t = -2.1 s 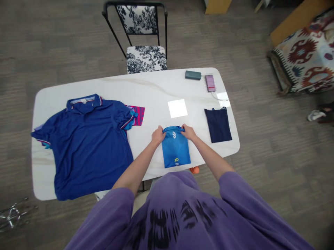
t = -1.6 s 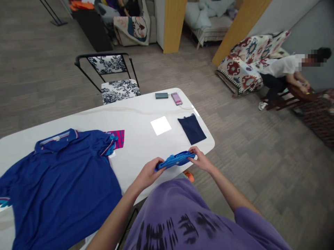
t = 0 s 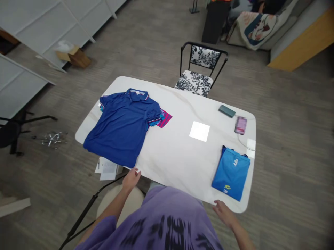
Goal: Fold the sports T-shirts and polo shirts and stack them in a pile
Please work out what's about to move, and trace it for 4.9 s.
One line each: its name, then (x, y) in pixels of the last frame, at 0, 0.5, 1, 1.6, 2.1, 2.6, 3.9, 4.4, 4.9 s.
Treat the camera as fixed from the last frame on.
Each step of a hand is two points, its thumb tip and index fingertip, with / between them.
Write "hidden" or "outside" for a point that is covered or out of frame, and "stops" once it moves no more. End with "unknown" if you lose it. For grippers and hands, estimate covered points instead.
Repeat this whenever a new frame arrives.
dark blue polo shirt with striped trim: (124, 126) (124, 126) (124, 126) (120, 127) (145, 136) (182, 145) (182, 146) (185, 142) (185, 142)
left hand: (140, 172)/(139, 172) (124, 164)/(125, 161) (112, 161)/(115, 162) (109, 166)/(110, 168) (152, 185)/(152, 184) (209, 194)/(209, 190) (146, 179)/(147, 180) (182, 120)/(181, 114) (189, 110)/(186, 104)
right hand: (214, 208)/(213, 207) (151, 157)/(154, 156) (146, 113)/(150, 113) (158, 105)/(161, 106) (189, 111)/(190, 112) (235, 129)/(236, 129) (187, 195)/(186, 194) (195, 128)/(200, 123) (199, 114)/(206, 110)

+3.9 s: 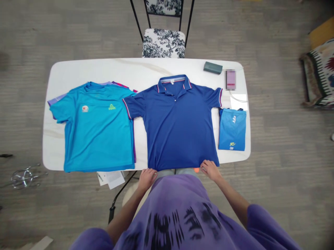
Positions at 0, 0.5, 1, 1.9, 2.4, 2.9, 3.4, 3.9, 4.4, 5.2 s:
dark blue polo shirt with striped trim: (178, 125) (180, 119) (180, 119) (180, 119) (180, 119) (180, 119) (181, 119) (181, 118) (183, 119) (186, 121)
left hand: (156, 173)/(158, 173) (169, 96)/(165, 89) (172, 82)/(166, 74) (171, 119)/(166, 109) (162, 144)/(160, 134) (148, 140)/(143, 130) (135, 100)/(130, 101) (127, 96)/(125, 95) unknown
right hand: (202, 168)/(201, 167) (187, 99)/(190, 92) (186, 82)/(191, 74) (191, 136)/(195, 126) (204, 147)/(210, 138) (199, 151)/(203, 144) (149, 157)/(152, 154) (148, 160)/(148, 158) (156, 165)/(154, 160) (180, 160)/(180, 156)

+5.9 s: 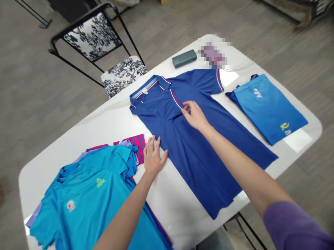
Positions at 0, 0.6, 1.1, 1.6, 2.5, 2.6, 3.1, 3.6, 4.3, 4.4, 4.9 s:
dark blue polo shirt with striped trim: (196, 139) (198, 138) (199, 135) (198, 141) (194, 139) (194, 140) (192, 141) (190, 140) (192, 131) stops
right hand: (182, 109)/(183, 106) (170, 90)/(171, 88) (174, 111)/(180, 98) (132, 109)/(134, 103) (125, 109)/(128, 104) (123, 107)/(127, 104) (121, 103)/(128, 100) (116, 100)/(124, 97) (121, 115)/(120, 104) (126, 118)/(125, 105) (198, 194)/(192, 178)

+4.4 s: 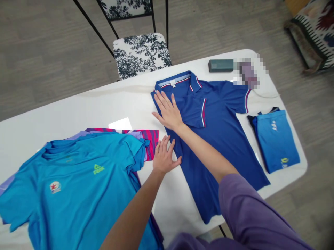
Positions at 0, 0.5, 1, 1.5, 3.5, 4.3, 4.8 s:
dark blue polo shirt with striped trim: (204, 139) (204, 139) (204, 139) (214, 149) (195, 146) (205, 155) (203, 152)
left hand: (180, 157)/(176, 140) (183, 157)/(177, 140) (217, 119)/(210, 106) (265, 96)/(257, 94) unknown
right hand: (155, 113)/(157, 97) (204, 205)/(204, 190) (257, 212)/(257, 197) (284, 185)/(283, 181) (241, 215)/(237, 213) (229, 189)/(236, 176) (229, 188)/(235, 175)

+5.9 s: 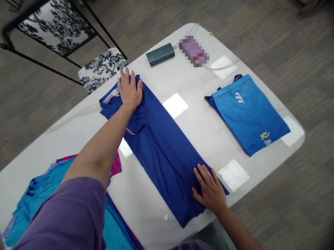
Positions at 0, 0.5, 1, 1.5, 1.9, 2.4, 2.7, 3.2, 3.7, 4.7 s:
dark blue polo shirt with striped trim: (159, 147) (159, 147) (161, 158) (166, 225) outside (132, 134) (132, 134) (132, 134) (161, 168) hidden
left hand: (144, 87)/(136, 76) (146, 138)/(131, 126) outside outside unknown
right hand: (196, 186)/(195, 170) (198, 198)/(199, 176) (226, 221)/(227, 213) outside unknown

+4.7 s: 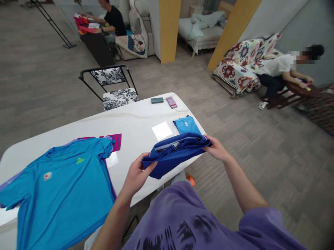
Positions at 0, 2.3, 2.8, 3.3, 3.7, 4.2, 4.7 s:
dark blue polo shirt with striped trim: (176, 153) (186, 127) stops
turquoise T-shirt with green logo: (63, 191) (66, 192) (59, 191) (75, 183) (118, 159) (148, 143) (146, 141)
left hand: (156, 162)/(153, 156) (96, 212)/(99, 212) (84, 218)/(90, 218) (104, 207)/(106, 208) (154, 177)/(154, 176) (157, 141)/(156, 141) (130, 124)/(126, 121)
right hand: (198, 146)/(196, 141) (104, 155)/(108, 155) (94, 142)/(97, 142) unknown

